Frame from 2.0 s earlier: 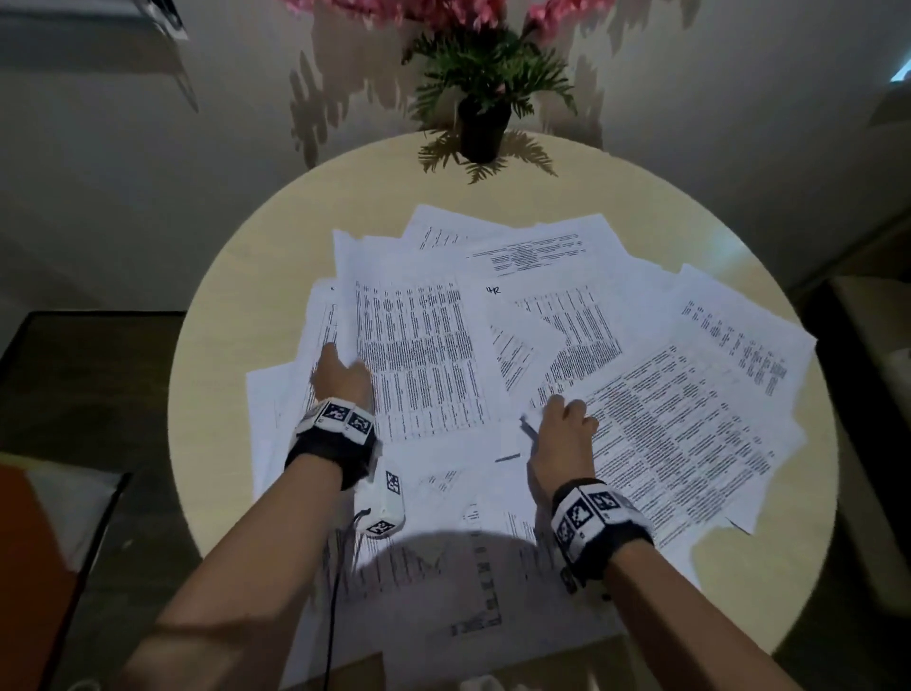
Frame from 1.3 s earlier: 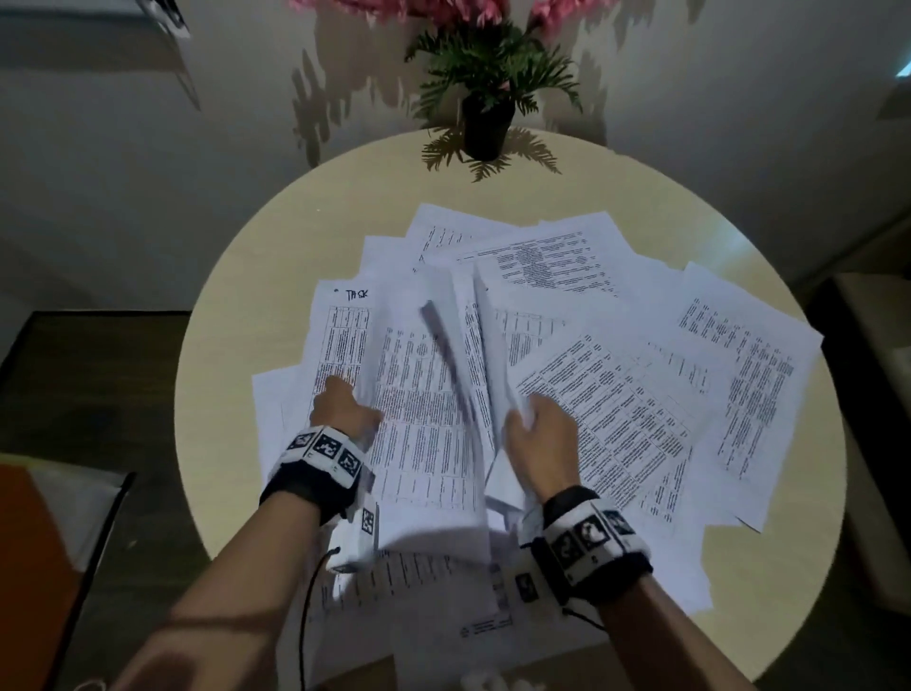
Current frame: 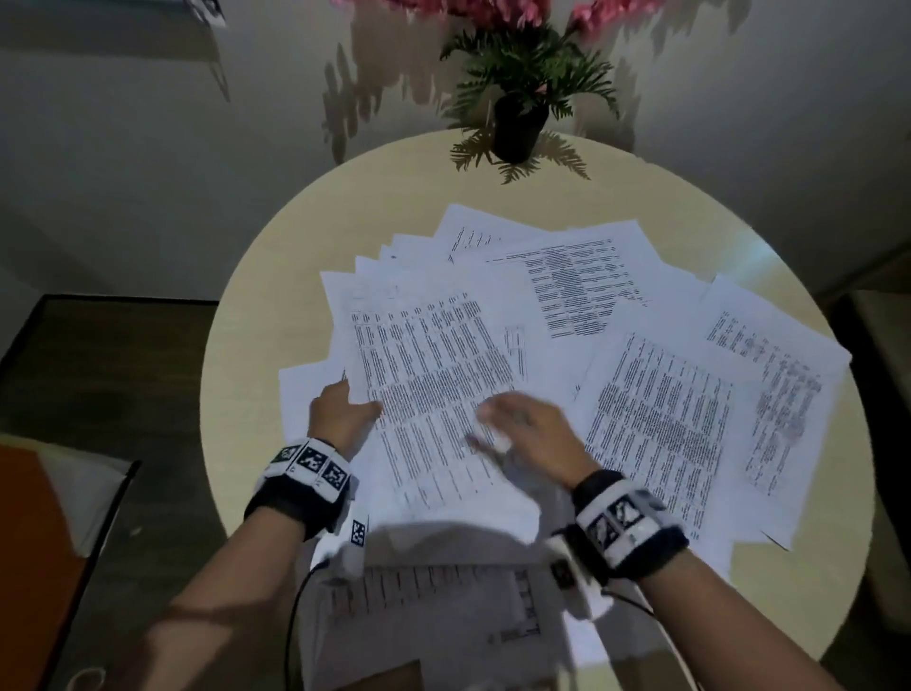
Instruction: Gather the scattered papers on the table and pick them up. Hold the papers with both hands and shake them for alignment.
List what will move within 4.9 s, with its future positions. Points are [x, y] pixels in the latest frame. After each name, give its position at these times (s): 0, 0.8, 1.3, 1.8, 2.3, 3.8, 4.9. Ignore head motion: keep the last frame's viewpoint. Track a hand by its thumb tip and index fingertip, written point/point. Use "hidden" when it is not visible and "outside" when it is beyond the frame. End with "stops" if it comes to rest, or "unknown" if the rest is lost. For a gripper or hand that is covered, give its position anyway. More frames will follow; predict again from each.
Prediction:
stack of printed papers: [431, 392] [400, 299] [472, 432] [363, 448] [365, 496] [475, 376] [474, 290]
left hand: [382, 397]/[347, 386] [354, 376]/[332, 372] [323, 429]/[266, 455] [293, 414]/[278, 395] [317, 424]/[305, 436] [373, 298]/[326, 214] [364, 237]/[352, 206]
right hand: [473, 410]/[476, 407] [487, 334]/[496, 297] [525, 434]/[540, 417] [534, 472]/[561, 427] [409, 490]/[395, 430] [594, 350]/[670, 267] [600, 296]/[616, 262]

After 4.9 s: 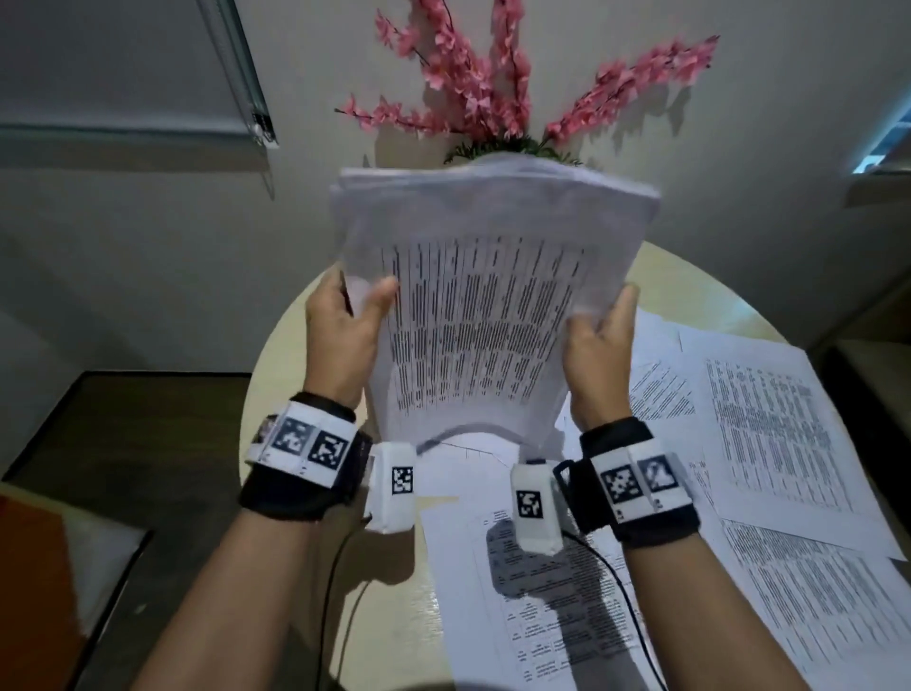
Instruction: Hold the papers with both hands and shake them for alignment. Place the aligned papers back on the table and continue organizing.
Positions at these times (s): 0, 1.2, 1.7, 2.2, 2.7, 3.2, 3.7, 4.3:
stack of printed papers: [477, 313] [346, 402] [353, 442] [341, 438] stops
second bundle of printed papers: [769, 435] [769, 435] [769, 435] [769, 435] [672, 385] [663, 388] [640, 366] [622, 347]
left hand: [396, 272]/[388, 253] [281, 375]/[272, 373] [293, 452]/[262, 448] [448, 388]/[439, 381] [533, 421]/[540, 409] [506, 347]/[477, 386] [536, 394]/[528, 401] [541, 394]/[525, 408]
right hand: [576, 316]/[583, 288] [431, 430]/[430, 419] [434, 484]/[447, 465] [649, 507]/[692, 462] [655, 412]/[656, 419] [700, 414]/[746, 438] [678, 406]/[688, 416] [650, 377]/[656, 349]

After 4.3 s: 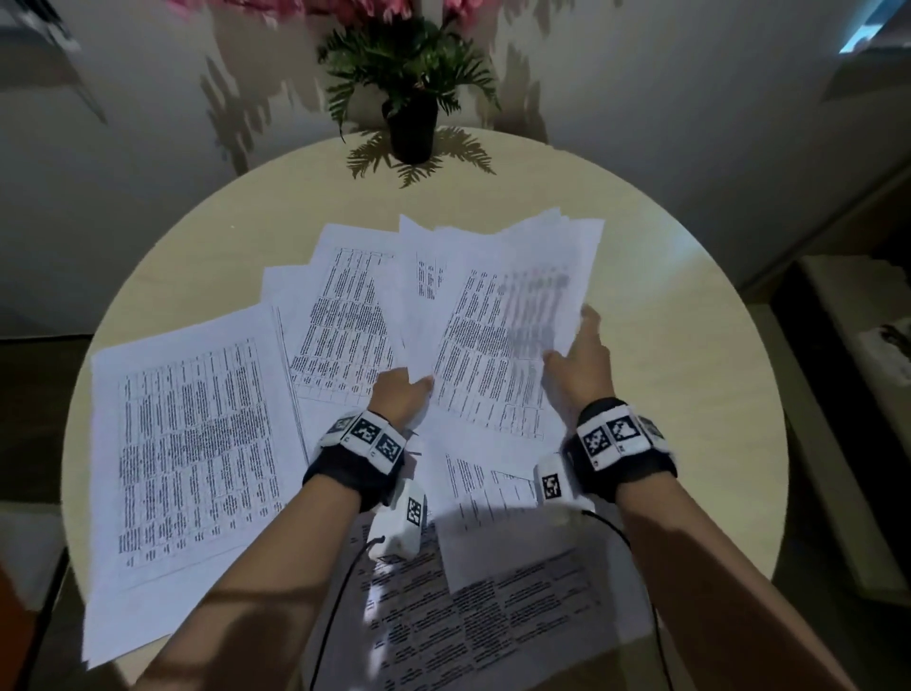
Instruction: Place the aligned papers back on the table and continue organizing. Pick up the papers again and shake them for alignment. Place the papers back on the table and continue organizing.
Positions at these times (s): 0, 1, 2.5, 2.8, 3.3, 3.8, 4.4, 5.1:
stack of printed papers: [192, 449] [192, 449] [192, 449] [192, 449] [192, 449] [195, 470] [181, 457] [181, 457]
second bundle of printed papers: [495, 335] [485, 224] [489, 280] [458, 238] [173, 394] hidden hidden hidden
third bundle of printed papers: hidden hidden [456, 364] [456, 364] [456, 364] [456, 364] [456, 364] [492, 395]
left hand: [429, 377]/[417, 389] [436, 351]/[404, 362] [427, 257]/[380, 235] [343, 235]/[328, 226] [44, 352]/[49, 331] [143, 461]/[87, 463] [408, 548]/[383, 519] [340, 336]/[327, 334]
right hand: [554, 351]/[565, 313] [580, 266]/[591, 214] [575, 306]/[604, 261] [562, 277]/[573, 248] [309, 446]/[298, 449] [274, 499]/[287, 496] [462, 537]/[453, 464] [545, 357]/[552, 361]

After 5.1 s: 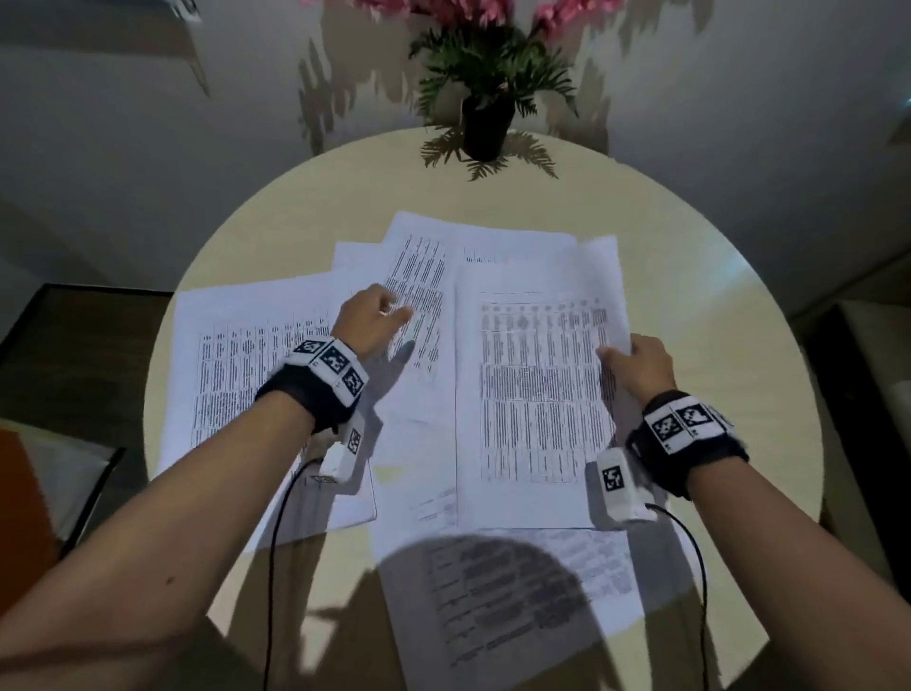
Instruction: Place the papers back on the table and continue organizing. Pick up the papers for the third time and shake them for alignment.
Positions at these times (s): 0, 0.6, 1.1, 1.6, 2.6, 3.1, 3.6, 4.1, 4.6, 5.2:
third bundle of printed papers: [538, 382] [477, 366] [483, 348] [452, 347] [598, 279] [566, 228] [550, 431] [530, 376] [528, 401] [515, 394]
left hand: [412, 302]/[397, 301] [440, 312]/[402, 328] [424, 335]/[419, 306] [420, 362]/[368, 340] [422, 417]/[421, 407] [428, 417]/[420, 415] [423, 345]/[449, 365] [413, 342]/[416, 366] [482, 396]/[459, 407] [467, 410]/[457, 416]
right hand: [599, 348]/[603, 354] [533, 337]/[562, 330] [563, 345]/[617, 346] [513, 335]/[522, 331] [659, 306]/[672, 283] [667, 239]/[655, 214] [607, 374]/[591, 341] [594, 375]/[597, 351] [594, 402]/[607, 400] [616, 408]/[606, 421]

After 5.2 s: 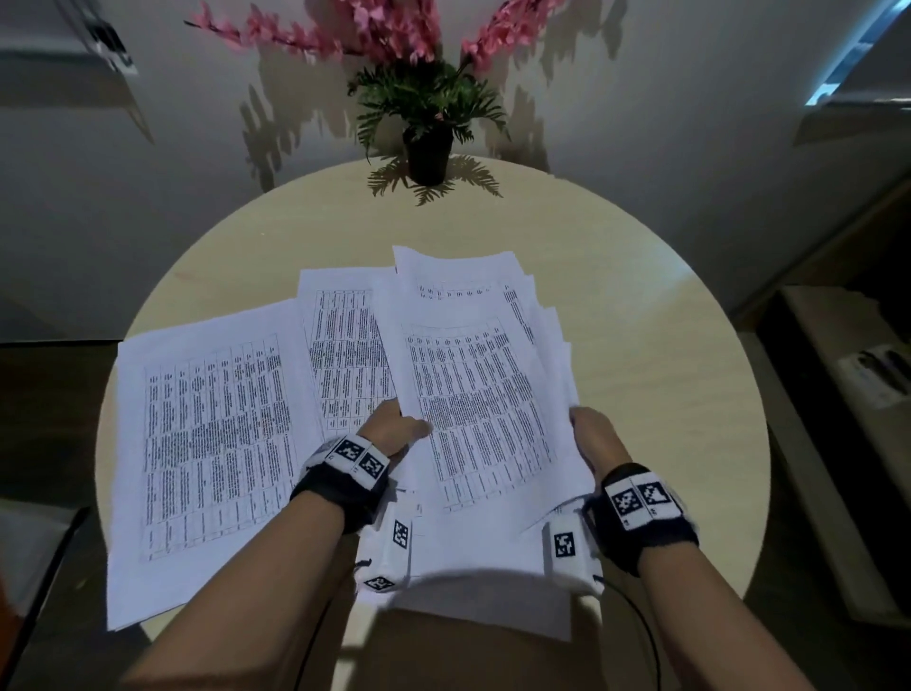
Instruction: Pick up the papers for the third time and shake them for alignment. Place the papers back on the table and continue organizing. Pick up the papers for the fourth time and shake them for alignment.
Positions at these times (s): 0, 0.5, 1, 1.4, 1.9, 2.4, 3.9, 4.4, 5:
stack of printed papers: [214, 445] [214, 445] [214, 445] [214, 445] [214, 445] [214, 445] [301, 482] [335, 454] [353, 282]
third bundle of printed papers: [477, 406] [467, 359] [507, 181] [493, 223] [465, 284] [229, 355] hidden hidden hidden
single printed sheet: [346, 349] [346, 349] [346, 349] [346, 349] [346, 349] [346, 349] [316, 273] hidden hidden
left hand: [428, 427]/[418, 433] [430, 361]/[427, 364] [407, 235]/[391, 223] [392, 223]/[383, 201] [386, 293]/[369, 270] [89, 337]/[105, 325] [262, 425]/[248, 422] [290, 434]/[297, 409] [304, 270]/[272, 256]
right hand: [572, 409]/[565, 423] [577, 385]/[567, 365] [594, 292]/[642, 267] [608, 249]/[614, 244] [536, 350]/[557, 311] [355, 384]/[351, 364] [445, 328]/[445, 322] [404, 488]/[438, 461] [507, 316]/[522, 284]

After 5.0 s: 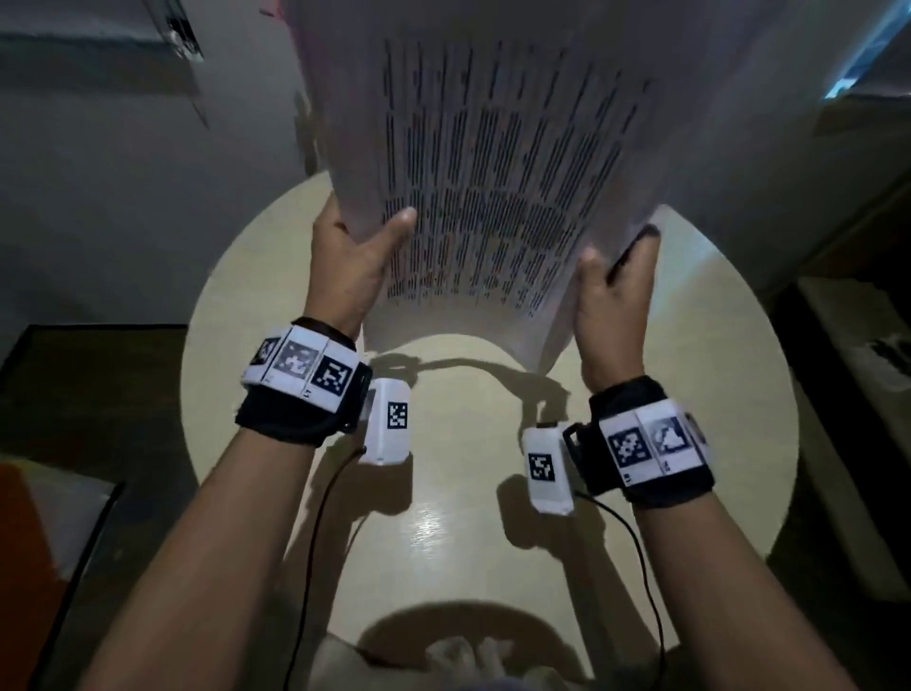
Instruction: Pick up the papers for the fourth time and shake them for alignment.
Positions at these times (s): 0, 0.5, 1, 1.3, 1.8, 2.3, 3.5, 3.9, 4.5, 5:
stack of printed papers: [491, 199] [483, 249] [502, 200] [495, 244] [475, 245] [510, 232] [463, 283] [468, 219] [493, 240] [490, 241]
left hand: [420, 208]/[395, 194] [382, 164]/[386, 107] [403, 124]/[382, 116] [426, 209]/[414, 186] [436, 243]/[425, 211] [367, 272]/[369, 285] [373, 289]/[366, 274] [382, 229]/[375, 210] [375, 157]/[363, 60] [380, 200]/[403, 185]
right hand: [586, 255]/[601, 225] [622, 213]/[626, 134] [620, 220]/[642, 193] [588, 278]/[602, 242] [558, 140]/[620, 17] [627, 130]/[631, 144] [454, 268]/[431, 250] [565, 203]/[567, 208] [614, 189]/[684, 66] [588, 268]/[591, 242]

